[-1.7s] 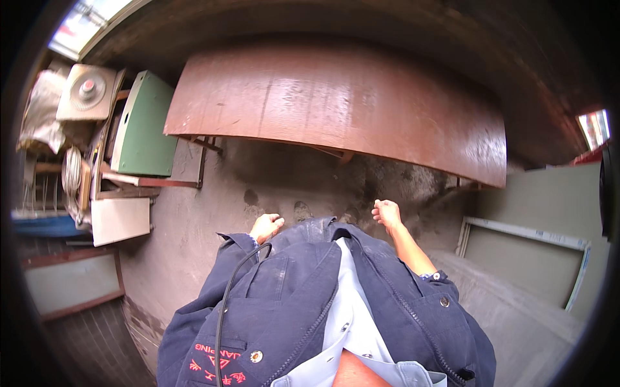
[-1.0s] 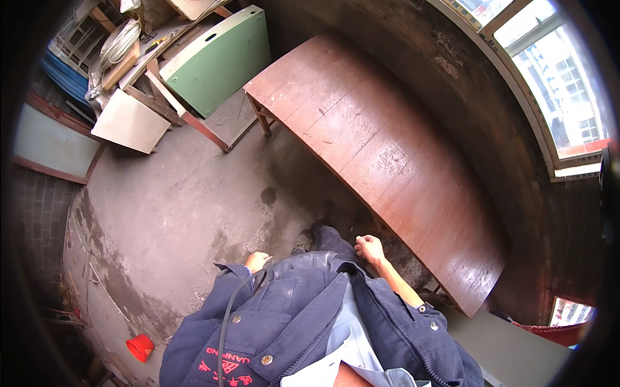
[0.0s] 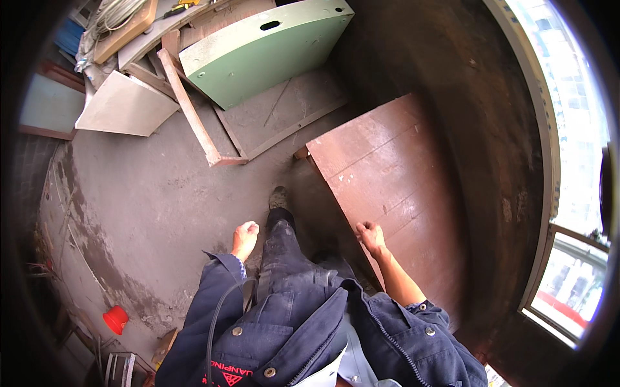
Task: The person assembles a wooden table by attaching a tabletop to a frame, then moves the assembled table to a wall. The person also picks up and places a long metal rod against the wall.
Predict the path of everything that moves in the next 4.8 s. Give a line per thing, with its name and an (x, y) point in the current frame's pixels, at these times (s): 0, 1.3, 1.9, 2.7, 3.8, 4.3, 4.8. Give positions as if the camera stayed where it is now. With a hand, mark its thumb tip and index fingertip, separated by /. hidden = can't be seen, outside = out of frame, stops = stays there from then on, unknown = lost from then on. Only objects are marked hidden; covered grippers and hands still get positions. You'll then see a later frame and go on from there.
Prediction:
reddish-brown wooden tabletop: (412, 232) (412, 232) (412, 232) (398, 259) (397, 245) (397, 245) (402, 251)
left hand: (255, 225)/(254, 223) (254, 222)/(250, 217) (356, 243)/(351, 231) (330, 121)/(324, 113) (364, 86)/(340, 84) (359, 81)/(340, 85) (363, 77)/(339, 75)
right hand: (357, 225)/(357, 230) (342, 223)/(338, 226) (378, 284)/(373, 285) (377, 298)/(370, 302) (387, 319)/(380, 308) (388, 316)/(377, 307) (379, 311)/(366, 302)

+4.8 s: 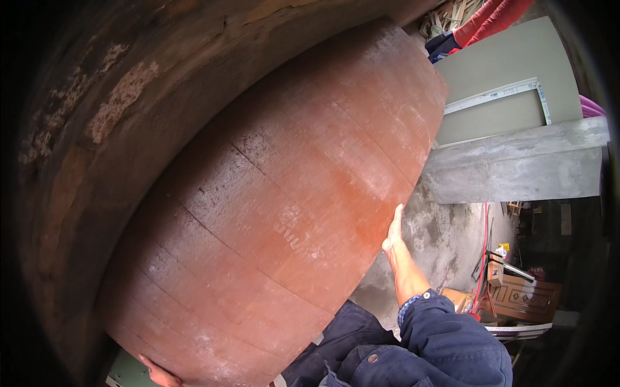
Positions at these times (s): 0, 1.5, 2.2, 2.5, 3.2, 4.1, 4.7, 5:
reddish-brown wooden tabletop: (305, 179) (330, 156) (356, 117) stops
left hand: (140, 357)/(153, 362) (229, 335)/(204, 334) (293, 282)/(272, 266) (308, 249)/(291, 232) (405, 154)/(400, 143) (422, 94)/(419, 82) stops
right hand: (401, 204)/(384, 208) (376, 203)/(355, 219) (383, 268)/(377, 275) (384, 260)/(378, 269) (428, 204)/(426, 210) (423, 113)/(408, 116) (425, 114)/(414, 116) (421, 114)/(410, 120)

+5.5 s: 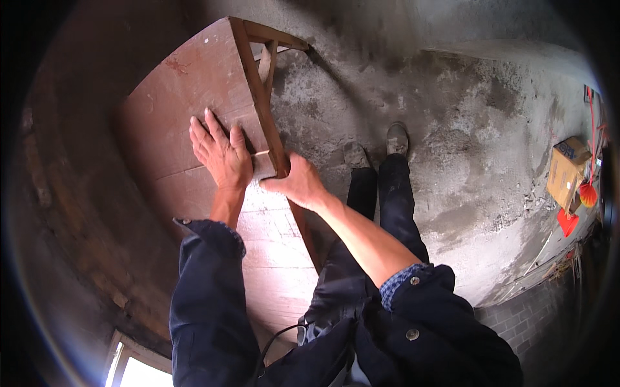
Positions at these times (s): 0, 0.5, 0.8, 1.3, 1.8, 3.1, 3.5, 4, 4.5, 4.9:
left hand: (238, 125)/(206, 110) (236, 122)/(207, 109) (228, 113)/(186, 87) (224, 119)/(192, 96) (243, 113)/(209, 95) (372, 263)/(368, 255) (379, 290)/(376, 283) (419, 290)/(419, 283) (448, 278)/(448, 271) (451, 279)/(451, 271)
right hand: (266, 182)/(279, 160) (268, 180)/(279, 158) (268, 181)/(282, 158) (266, 181)/(283, 160) (264, 180)/(282, 157) (441, 154)/(444, 151) (417, 225)/(420, 219) (412, 244)/(414, 234) (438, 230)/(441, 223) (421, 238)/(424, 231)

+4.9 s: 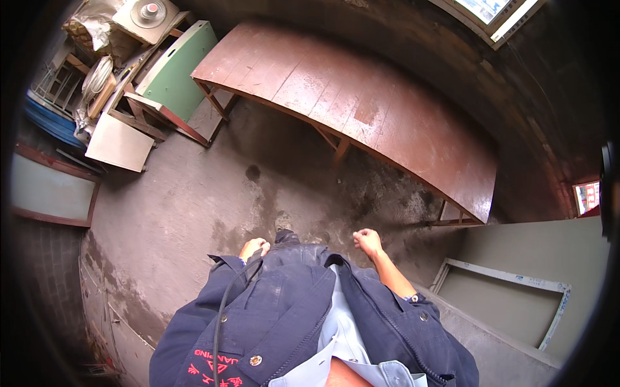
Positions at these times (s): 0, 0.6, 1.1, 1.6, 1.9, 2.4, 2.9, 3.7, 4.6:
left hand: (267, 244)/(266, 245) (249, 230)/(249, 231) (232, 225)/(232, 228) (236, 209)/(237, 212) (240, 208)/(240, 212) (250, 216)/(249, 219) (257, 206)/(260, 210) (277, 256)/(287, 256) (235, 275)/(241, 278)
right hand: (353, 233)/(355, 237) (328, 219)/(331, 222) (305, 207)/(311, 209) (330, 158)/(342, 155) (332, 155)/(346, 143) (338, 149)/(346, 148) (303, 150)/(306, 150) (238, 180)/(243, 179) (185, 211)/(190, 208)

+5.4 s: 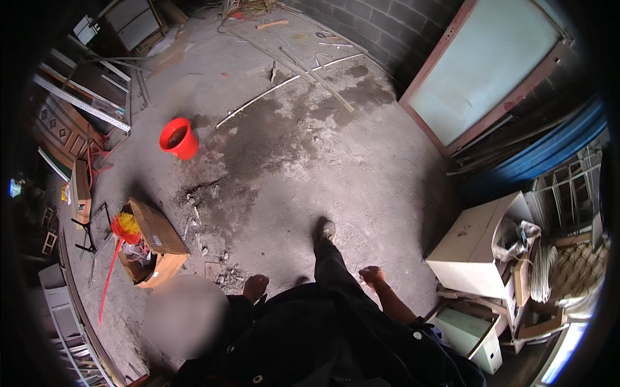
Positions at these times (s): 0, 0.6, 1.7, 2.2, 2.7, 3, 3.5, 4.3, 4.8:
long grey rod: (266, 54) (266, 54) (266, 54) (266, 54) (266, 54) (266, 54) (266, 54) (283, 58) (279, 59)
left hand: (264, 283)/(263, 284) (272, 229)/(271, 231) (255, 148)/(252, 150) (272, 90)/(270, 96) (262, 73)/(260, 78) (268, 75)/(266, 81) (280, 78)/(278, 78) (283, 74)/(282, 75) (286, 73)/(284, 74)
right hand: (358, 271)/(357, 276) (334, 182)/(335, 187) (328, 132)/(331, 137) (322, 87)/(324, 91) (318, 86)/(319, 89) (299, 69)/(300, 74) (310, 89)/(316, 87) (325, 97)/(329, 94) (319, 96)/(323, 99)

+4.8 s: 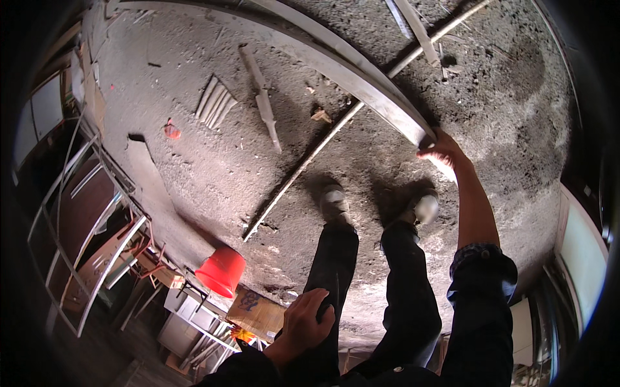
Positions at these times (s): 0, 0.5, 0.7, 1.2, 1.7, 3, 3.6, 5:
long grey rod: (262, 32) (200, 51) (165, 78) (118, 164) hidden (46, 124) hidden hidden
shorter pale rod: (373, 71) (338, 107) (407, 190) (440, 258) (492, 328) outside hidden hidden
left hand: (330, 309)/(325, 293) (343, 299)/(337, 287) (350, 305)/(345, 298) (363, 316)/(355, 300) (180, 162)/(221, 180) unknown
right hand: (419, 160)/(426, 134) (426, 251)/(428, 224) (442, 310)/(448, 283) (458, 334)/(463, 323) outside/(476, 367) unknown

